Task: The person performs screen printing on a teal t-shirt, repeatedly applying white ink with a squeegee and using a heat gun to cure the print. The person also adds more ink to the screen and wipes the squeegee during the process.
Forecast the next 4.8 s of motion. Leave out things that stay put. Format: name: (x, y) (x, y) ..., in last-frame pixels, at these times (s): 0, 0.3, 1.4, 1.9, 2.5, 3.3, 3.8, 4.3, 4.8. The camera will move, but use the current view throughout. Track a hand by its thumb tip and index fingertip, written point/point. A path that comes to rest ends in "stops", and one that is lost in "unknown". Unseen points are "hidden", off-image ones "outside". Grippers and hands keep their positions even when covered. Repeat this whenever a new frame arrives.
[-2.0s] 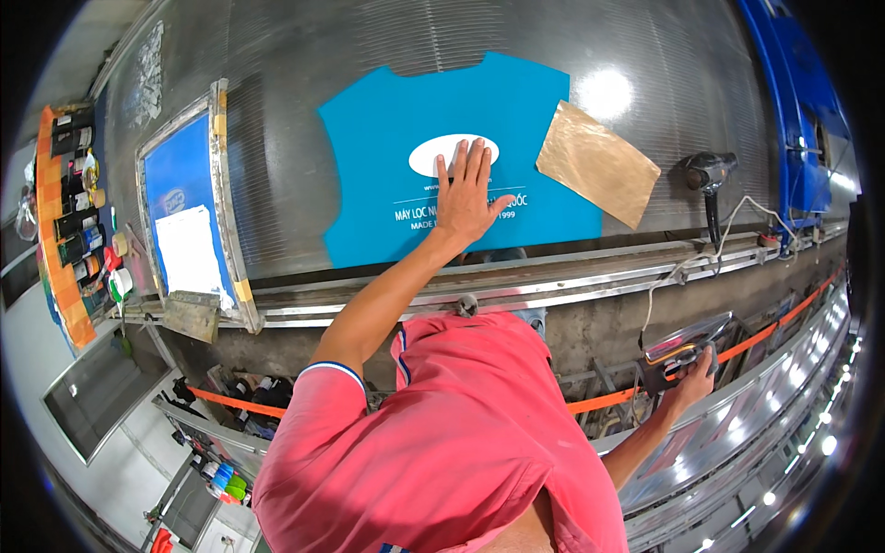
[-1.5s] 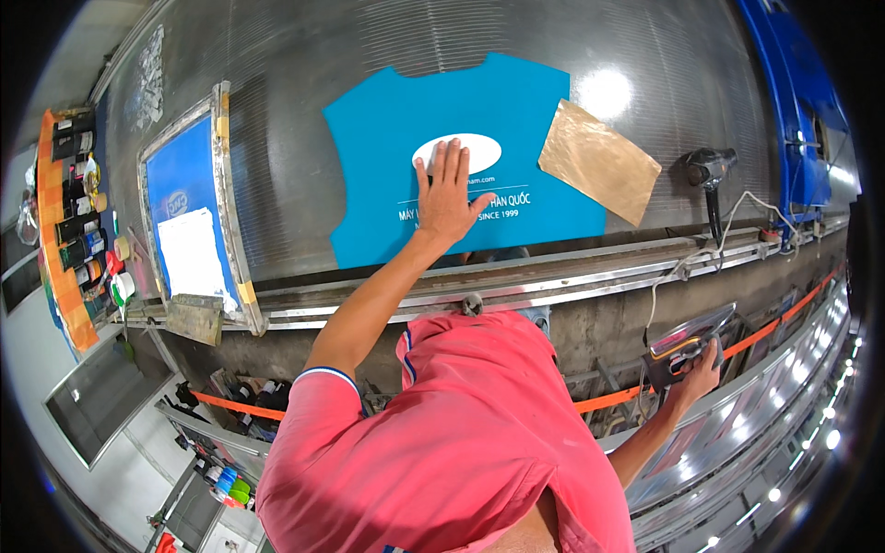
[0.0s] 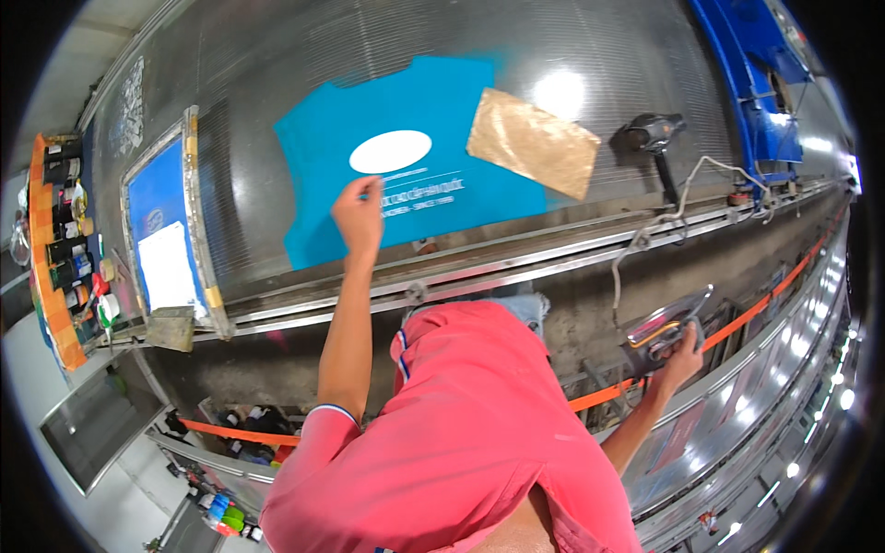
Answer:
clothes iron with white cord: (665, 333) (672, 322) (718, 335) (759, 312) (808, 295) (829, 159) (800, 113) (811, 122) (811, 122)
brown paper sheet: (534, 142) (534, 142) (684, 201) (781, 213) (846, 245) hidden hidden hidden (781, 122)
left hand: (380, 182)/(377, 180) (470, 138)/(447, 133) (708, 170)/(706, 162) (787, 194)/(792, 193) unknown
right hand: (694, 326)/(683, 335) (693, 309)/(683, 317) (712, 335)/(705, 335) (745, 309)/(741, 311) (803, 295)/(799, 298) (830, 169)/(826, 166) (795, 115)/(792, 116) (752, 156)/(754, 126) (771, 122)/(768, 115)

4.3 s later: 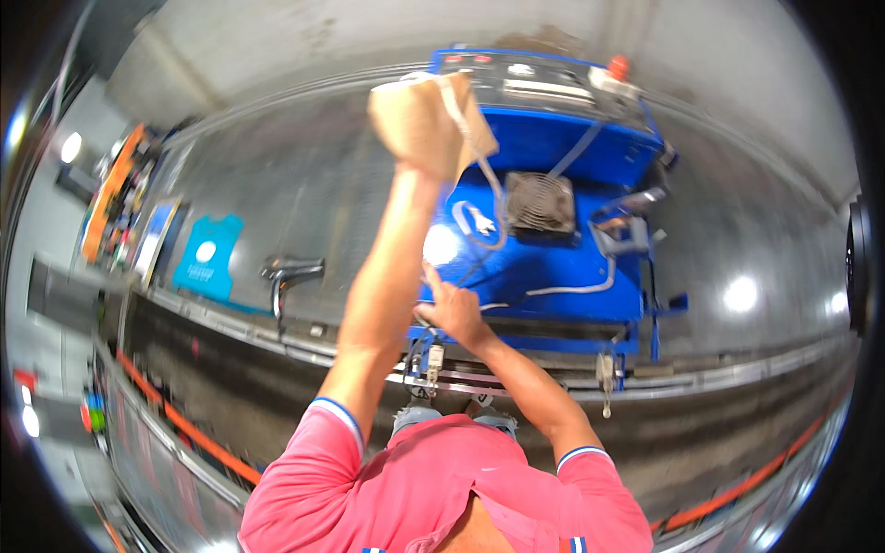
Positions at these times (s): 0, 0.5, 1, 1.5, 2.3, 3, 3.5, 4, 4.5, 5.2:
brown paper sheet: (431, 122) (448, 236) (493, 199) (503, 194) (498, 202) stops
blue printing screen frame: (158, 242) (158, 242) (158, 242) (158, 242) (158, 242) (158, 242) (158, 242) (158, 242) (160, 237) (205, 235)
wooden squeegee: hidden hidden hidden hidden (141, 274) (141, 274) (141, 274) (149, 273) (156, 270) (192, 276)
left hand: (481, 99)/(468, 109) (445, 200)/(451, 201) (492, 173)/(489, 171) (405, 315)/(406, 307) (254, 375)/(254, 371) (168, 330)/(171, 330) (144, 287)/(142, 275) (147, 279)/(150, 270) (153, 278)/(154, 270) (193, 284)/(193, 279)
right hand: (440, 303)/(451, 264) (521, 257)/(519, 248) (467, 272)/(474, 235) (492, 219)/(497, 195) (288, 351)/(297, 349) (198, 259)/(203, 255) (179, 243)/(191, 242) (179, 243)/(193, 234) (176, 234)/(184, 219) (246, 231)/(254, 217)

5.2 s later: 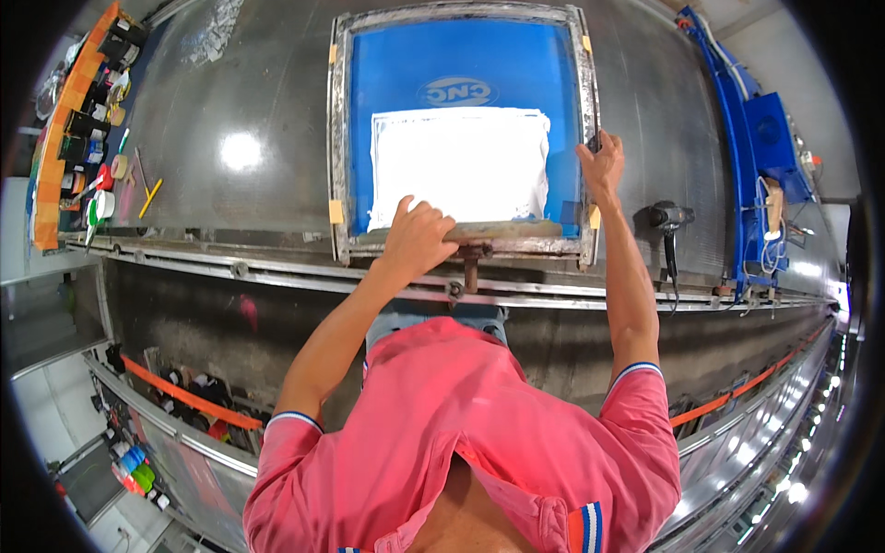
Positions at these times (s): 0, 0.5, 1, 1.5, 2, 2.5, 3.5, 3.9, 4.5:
blue printing screen frame: (463, 135) (473, 155) (462, 160) (463, 165) (469, 156) stops
wooden squeegee: (470, 231) (474, 241) (473, 241) (468, 216) (461, 201) (477, 139) (476, 143) (475, 187) (477, 140)
left hand: (447, 244)/(441, 234) (463, 250)/(456, 243) (463, 243)/(461, 241) (446, 217)/(446, 215) (444, 200)/(445, 199) (415, 143)/(421, 136) (413, 144)/(424, 140) (407, 190)/(422, 176) (410, 141)/(421, 139)
right hand: (581, 148)/(598, 131) (577, 176)/(590, 164) (577, 178)/(588, 168) (569, 169)/(581, 171) (542, 183)/(545, 170) (529, 146)/(525, 145) (537, 156)/(525, 152) (533, 198)/(519, 185) (535, 151)/(520, 144)

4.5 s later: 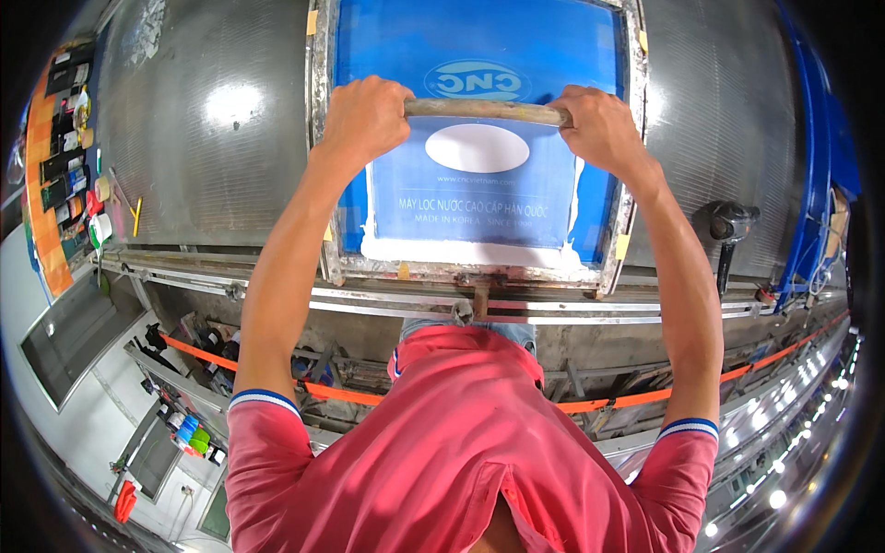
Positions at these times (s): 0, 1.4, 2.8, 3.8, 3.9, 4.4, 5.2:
blue printing screen frame: (474, 135) (481, 121) (189, 147) (181, 172) stops
wooden squeegee: (485, 111) (477, 131) (208, 235) (188, 244) (185, 249) (172, 273) (172, 273)
left hand: (389, 117)/(407, 108) (441, 135)/(446, 130) (192, 239)/(194, 219) (173, 272)/(170, 248) (172, 276)/(168, 250) (234, 290)/(205, 286) (349, 225)/(314, 213)
right hand: (574, 121)/(551, 109) (623, 166)/(647, 154) (284, 132)/(327, 105) (327, 238)/(345, 216) (343, 238)/(359, 218) (708, 273)/(724, 271) (723, 251)/(734, 248)

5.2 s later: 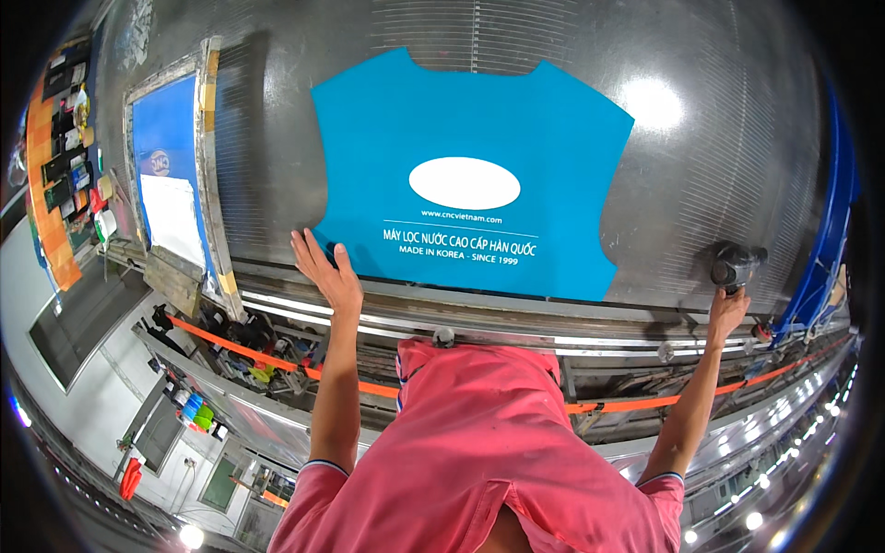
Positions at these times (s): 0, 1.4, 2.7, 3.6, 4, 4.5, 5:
black hair dryer: (736, 265) (554, 317) (547, 287) (592, 291) (580, 296) (516, 254) (489, 327)
left hand: (339, 245)/(306, 230) (359, 214)/(343, 188) (350, 216)/(339, 187) (301, 206)/(308, 183) (386, 203)/(366, 170) (350, 216)/(339, 184) (375, 208)/(353, 177)
right hand: (723, 287)/(736, 285) (552, 338)/(560, 326) (540, 313)/(549, 298) (569, 314)/(576, 302) (558, 319)/(565, 307) (513, 289)/(520, 271) (491, 344)/(510, 291)

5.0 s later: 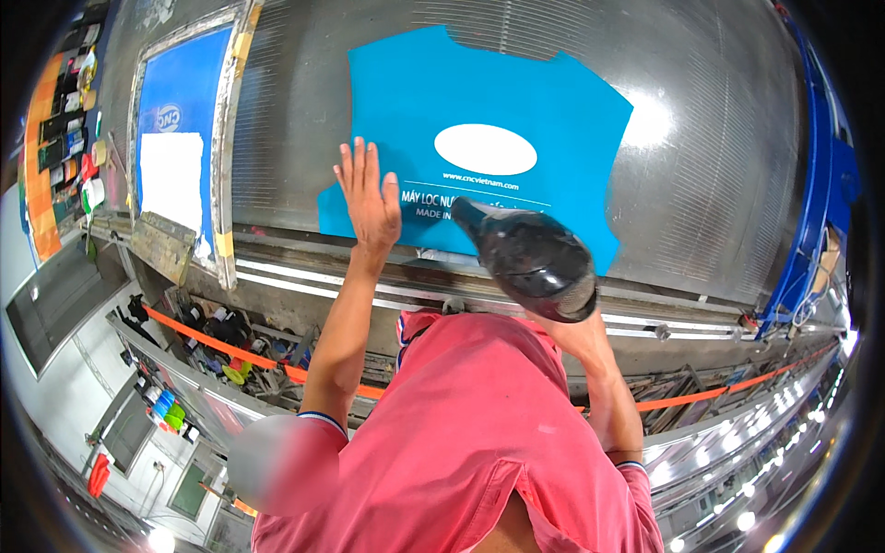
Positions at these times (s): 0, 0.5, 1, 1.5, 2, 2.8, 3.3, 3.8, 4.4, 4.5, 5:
black hair dryer: (530, 259) (611, 236) (531, 215) (553, 287) (585, 257) (612, 232) (615, 229) (598, 213) (522, 184) (513, 190) (617, 217)
left hand: (393, 175)/(372, 145) (458, 182)/(430, 141) (365, 190)/(341, 164) (394, 198)/(372, 167) (406, 195)/(378, 164) (496, 203)/(474, 153) (498, 200)/(477, 152) (494, 194)/(471, 147) (419, 179)/(377, 150) (413, 179)/(372, 152) (494, 190)/(468, 142)
right hand: (515, 300)/(530, 249) (584, 273)/(588, 268) (514, 265)/(534, 227) (528, 320)/(550, 273) (564, 295)/(574, 276) (583, 270)/(588, 262) (584, 272)/(587, 267) (574, 256)/(576, 249) (510, 236)/(516, 224) (504, 239)/(511, 224) (588, 262)/(589, 256)

